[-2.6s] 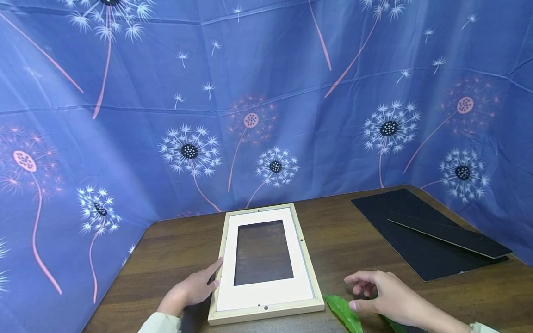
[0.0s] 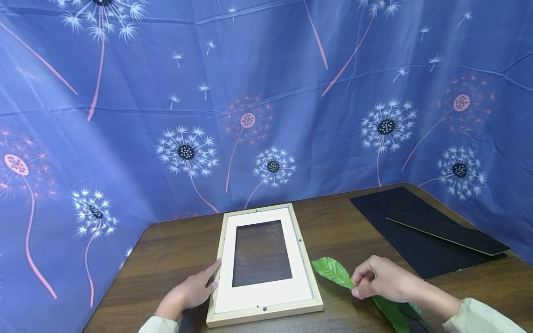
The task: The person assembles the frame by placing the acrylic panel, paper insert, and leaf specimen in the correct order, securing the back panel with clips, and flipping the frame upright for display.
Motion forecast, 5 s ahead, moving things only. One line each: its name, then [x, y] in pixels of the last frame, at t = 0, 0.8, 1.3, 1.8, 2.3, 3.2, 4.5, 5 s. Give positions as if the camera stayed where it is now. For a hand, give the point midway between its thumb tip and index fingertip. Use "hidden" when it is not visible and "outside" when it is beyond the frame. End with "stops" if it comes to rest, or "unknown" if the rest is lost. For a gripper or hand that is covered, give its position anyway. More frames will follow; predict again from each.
light green broad leaf: [332, 272] [308, 239] [290, 234] [274, 230] [259, 233] [247, 246] stops
right hand: [364, 298] [329, 264] [315, 255] [296, 249] [280, 249] [267, 258] [266, 263] [264, 256]

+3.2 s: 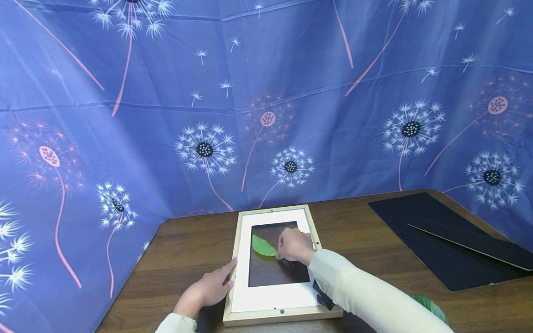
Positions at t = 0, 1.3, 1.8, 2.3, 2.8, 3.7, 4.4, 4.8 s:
right hand: [284, 260] [283, 264] [281, 257] [289, 242] [316, 237] [372, 252] [414, 282] [431, 305]

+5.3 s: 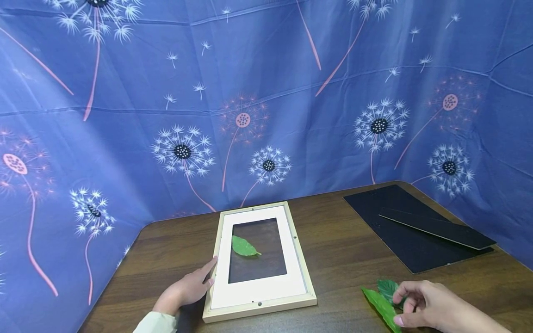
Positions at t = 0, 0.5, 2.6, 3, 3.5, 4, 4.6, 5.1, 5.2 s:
bright green slender leaf: [381, 309] [381, 309] [355, 271] [349, 256] [329, 240] [310, 231] [291, 222] [275, 222] [272, 222]
right hand: [405, 316] [410, 329] [384, 299] [373, 283] [354, 264] [335, 252] [313, 241] [297, 238] [295, 237]

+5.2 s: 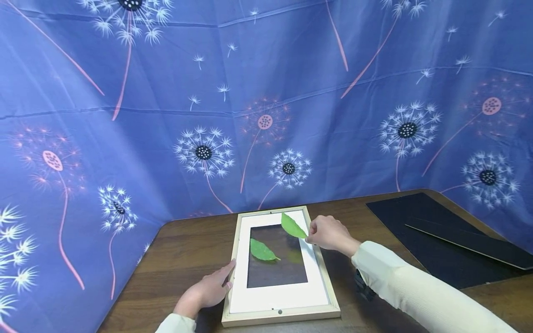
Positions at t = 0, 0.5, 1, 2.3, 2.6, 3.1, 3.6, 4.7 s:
bright green slender leaf: [293, 227] [282, 231] [275, 234] stops
right hand: [316, 244] [303, 245] [298, 246] [296, 243] [297, 239] [307, 233] [327, 231] [375, 238]

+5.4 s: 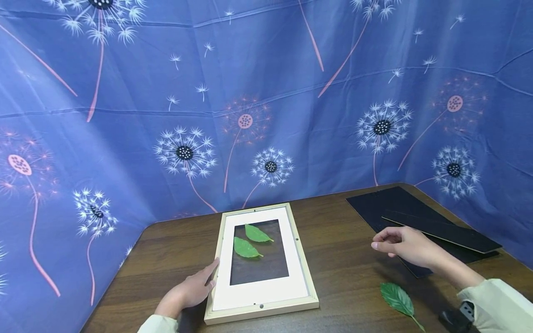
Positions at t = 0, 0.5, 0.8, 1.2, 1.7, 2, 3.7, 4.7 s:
dark green long-stemmed leaf: [397, 299] [397, 299] [397, 299] [397, 299] [397, 299] [395, 298] [380, 279] [338, 249]
right hand: [381, 245] [400, 261] [409, 275] [415, 294] [416, 314] [419, 317] [407, 291] [361, 259]

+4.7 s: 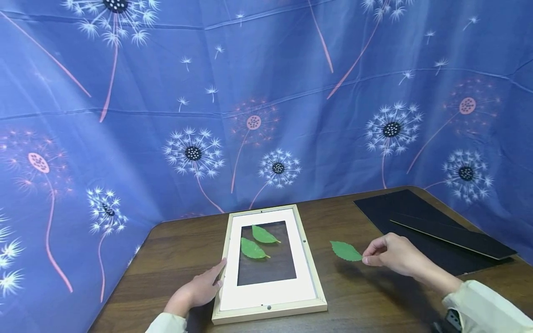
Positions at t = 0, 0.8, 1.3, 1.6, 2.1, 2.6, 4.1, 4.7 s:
dark green long-stemmed leaf: [346, 252] [309, 244] [293, 245] [287, 249] [282, 255] stops
right hand: [370, 262] [330, 255] [313, 256] [307, 259] [303, 263] [301, 266] [300, 256] [310, 242]

